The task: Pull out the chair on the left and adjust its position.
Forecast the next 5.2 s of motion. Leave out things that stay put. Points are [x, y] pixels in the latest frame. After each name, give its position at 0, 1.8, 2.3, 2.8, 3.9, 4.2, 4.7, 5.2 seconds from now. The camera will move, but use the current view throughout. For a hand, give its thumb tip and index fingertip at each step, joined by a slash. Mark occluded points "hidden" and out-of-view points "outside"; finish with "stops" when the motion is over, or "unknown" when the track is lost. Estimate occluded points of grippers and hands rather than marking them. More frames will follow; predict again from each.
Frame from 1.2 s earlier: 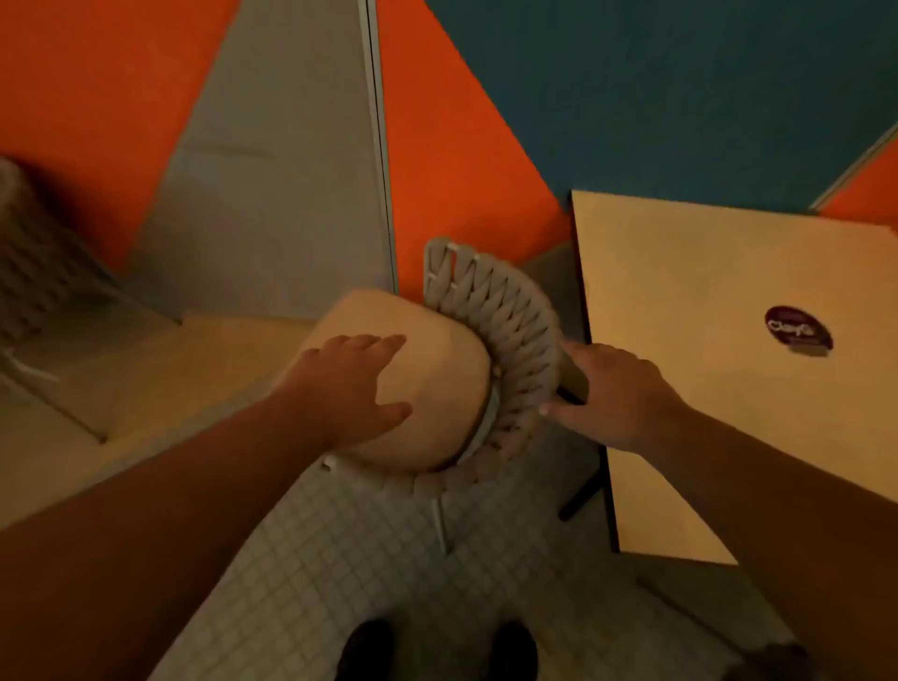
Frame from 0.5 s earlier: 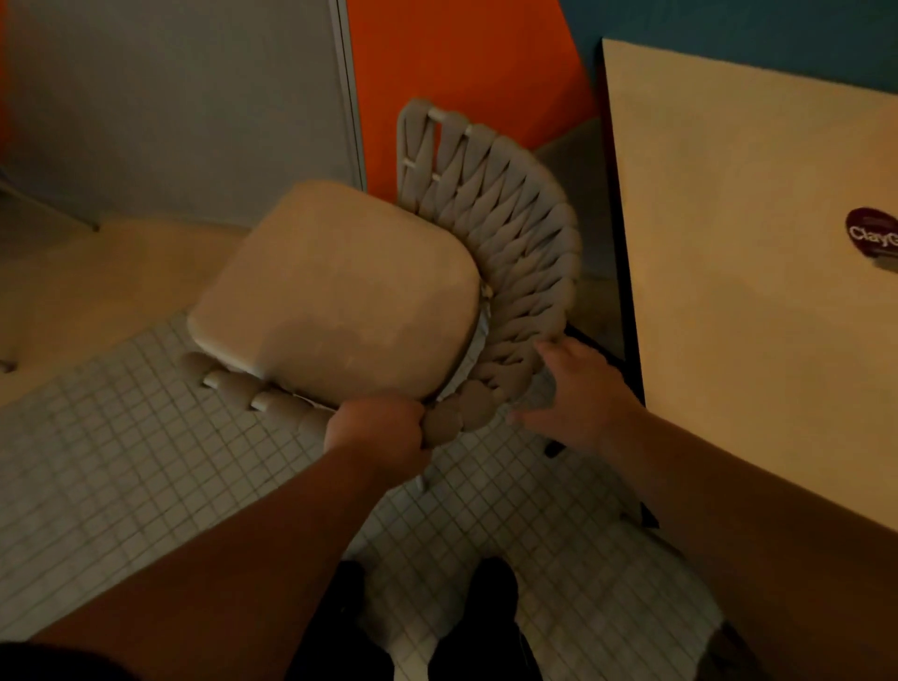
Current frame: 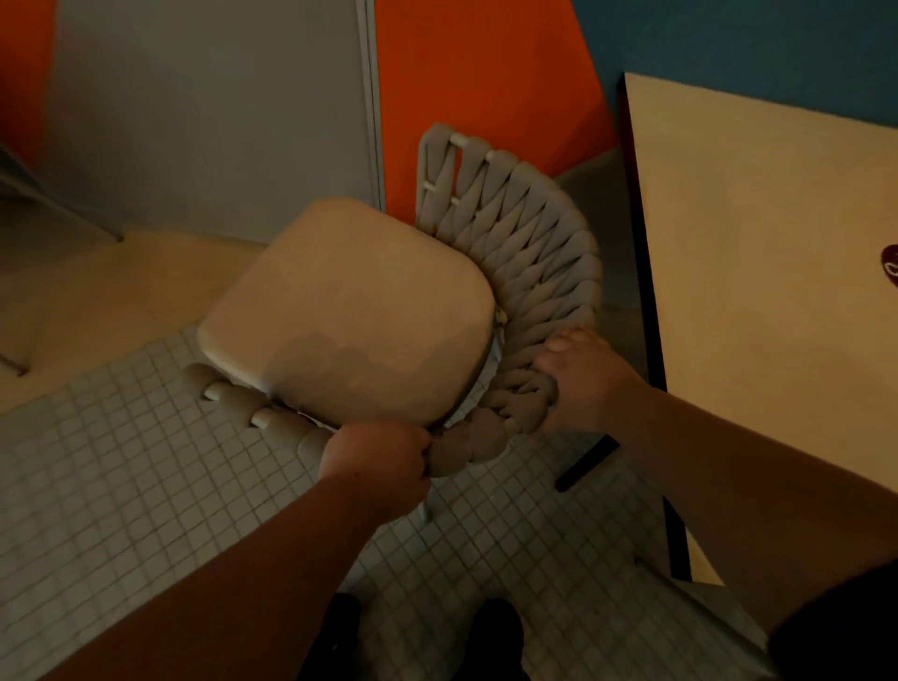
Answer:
grey woven chair with beige cushion: [400, 320] hidden hidden [358, 333] [288, 341] [288, 341] [313, 344] [315, 347]
right hand: [524, 445]/[533, 374] [495, 310]/[482, 322] unknown

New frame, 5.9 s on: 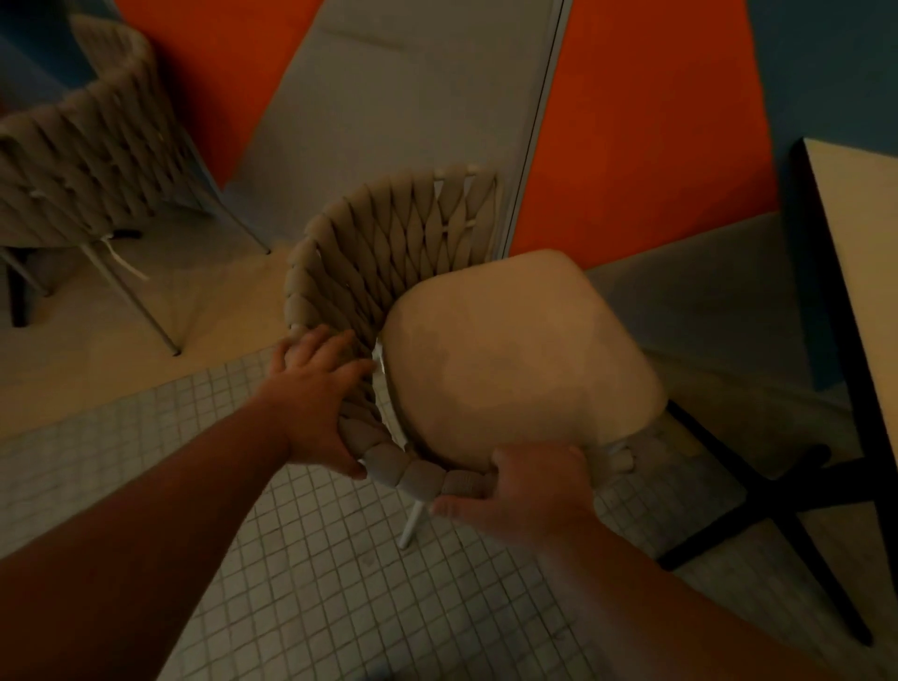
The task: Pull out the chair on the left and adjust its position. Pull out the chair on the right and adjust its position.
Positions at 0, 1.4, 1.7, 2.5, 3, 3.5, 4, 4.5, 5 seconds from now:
grey woven chair with beige cushion: [477, 362] [493, 361] [505, 354] [511, 349] [522, 360] [535, 346] stops
left hand: [371, 473]/[379, 357] [369, 359]/[336, 332] [384, 327]/[352, 309] [486, 458]/[445, 417] [500, 467]/[455, 429] [496, 450]/[456, 338] [512, 554]/[498, 357] unknown
right hand: [431, 503]/[509, 490] [503, 441]/[495, 439] [504, 421]/[473, 446] [484, 441]/[531, 456] [499, 451]/[547, 471] [544, 494]/[620, 406] outside/[820, 514] unknown

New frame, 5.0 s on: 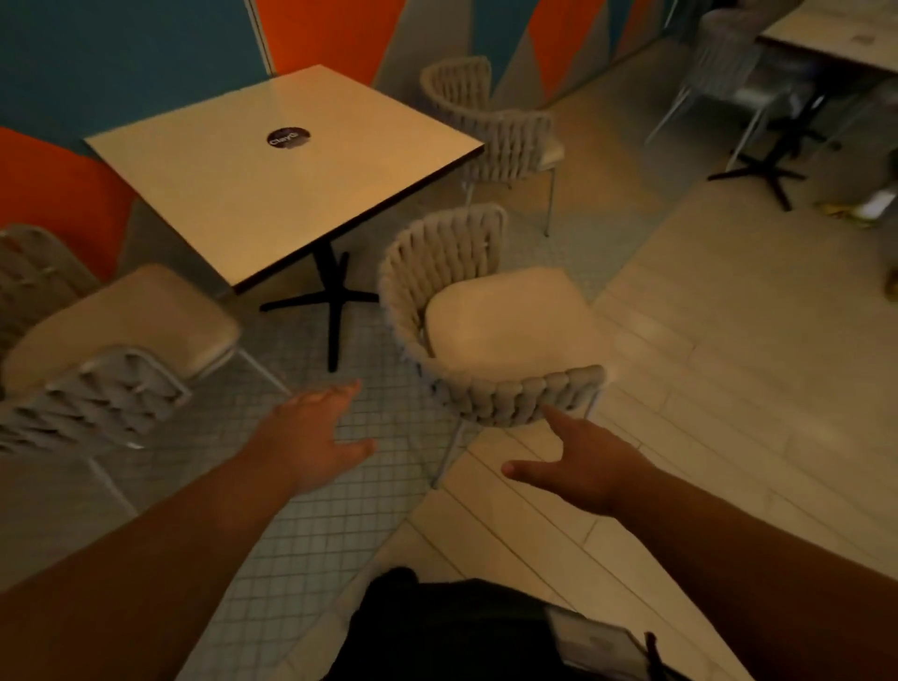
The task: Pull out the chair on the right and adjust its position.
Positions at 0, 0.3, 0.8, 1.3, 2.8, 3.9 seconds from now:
grey woven chair with beige cushion: [484, 323] [484, 323] [484, 323] [484, 323] [522, 330] [529, 329]
left hand: [381, 442]/[353, 378] [441, 400]/[408, 343] [514, 315]/[455, 299] [571, 401]/[508, 377] [509, 401]/[486, 385] [462, 371]/[442, 383]
right hand: [501, 464]/[543, 398] [554, 433]/[581, 372] [595, 357]/[600, 316] [612, 363]/[582, 326] [578, 384]/[585, 370] [629, 343]/[610, 332]

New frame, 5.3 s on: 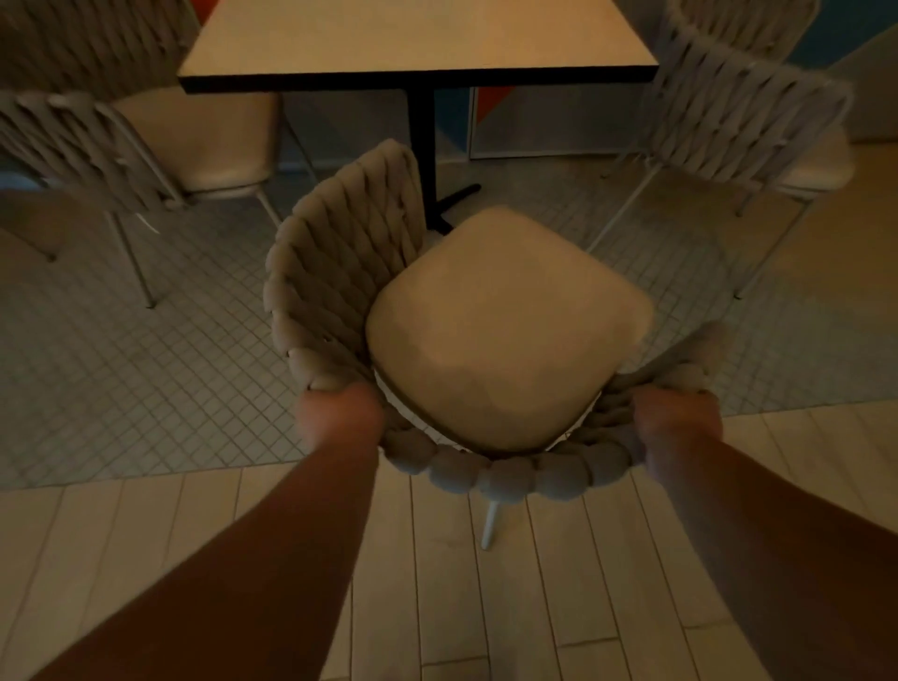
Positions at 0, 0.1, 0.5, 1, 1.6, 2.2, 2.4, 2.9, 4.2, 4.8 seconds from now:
grey woven chair with beige cushion: [484, 348] [484, 348] [498, 360] [500, 360] [488, 357] [464, 365] [463, 364] [465, 363] [452, 345] [452, 333]

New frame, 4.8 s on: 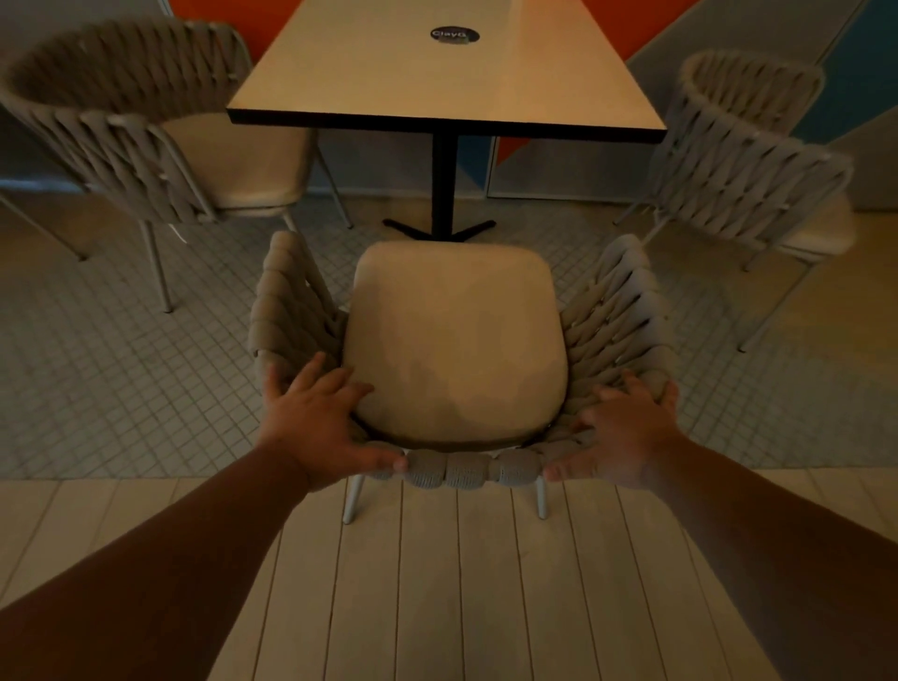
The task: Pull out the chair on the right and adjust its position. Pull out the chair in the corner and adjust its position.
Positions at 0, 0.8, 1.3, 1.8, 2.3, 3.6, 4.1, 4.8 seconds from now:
grey woven chair with beige cushion: [455, 362] [454, 338] stops
left hand: [409, 458]/[373, 382] outside/[281, 381] outside/[632, 321] outside outside outside/[869, 27] [768, 135]/[767, 87] [691, 135]/[692, 124]
right hand: [543, 477]/[567, 428] outside/[848, 455] unknown

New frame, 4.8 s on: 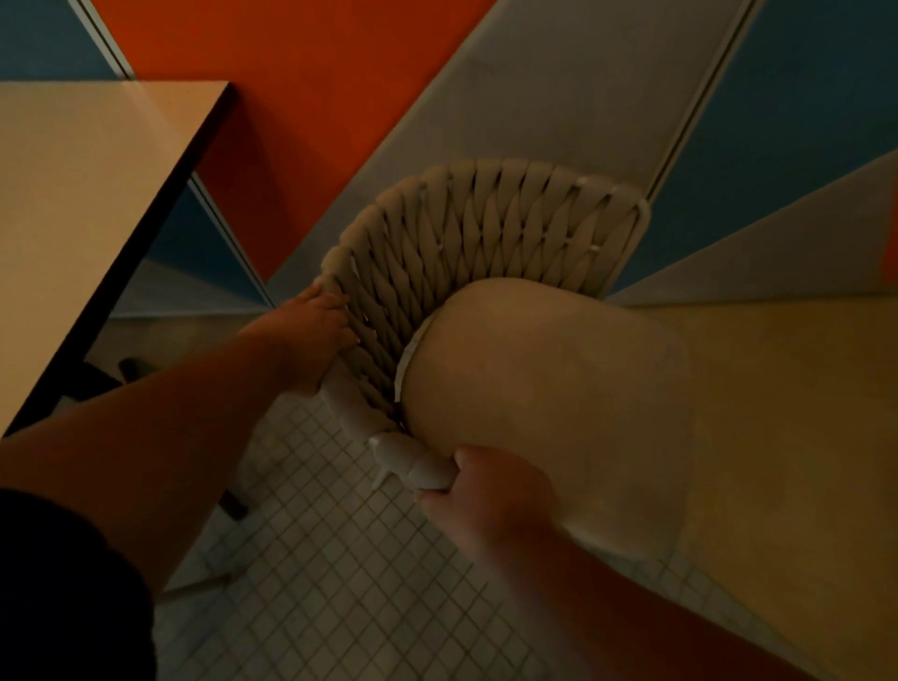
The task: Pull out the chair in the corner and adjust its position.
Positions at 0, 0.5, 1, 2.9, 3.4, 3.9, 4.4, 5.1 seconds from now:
grey woven chair with beige cushion: [505, 372] [511, 375] [529, 382] hidden hidden [546, 404] [574, 415] [545, 405]
left hand: [324, 382]/[356, 339] [346, 436]/[360, 394] [456, 521]/[443, 476] unknown
right hand: [421, 480]/[457, 476] [479, 521]/[517, 507] [641, 551]/[644, 525] unknown

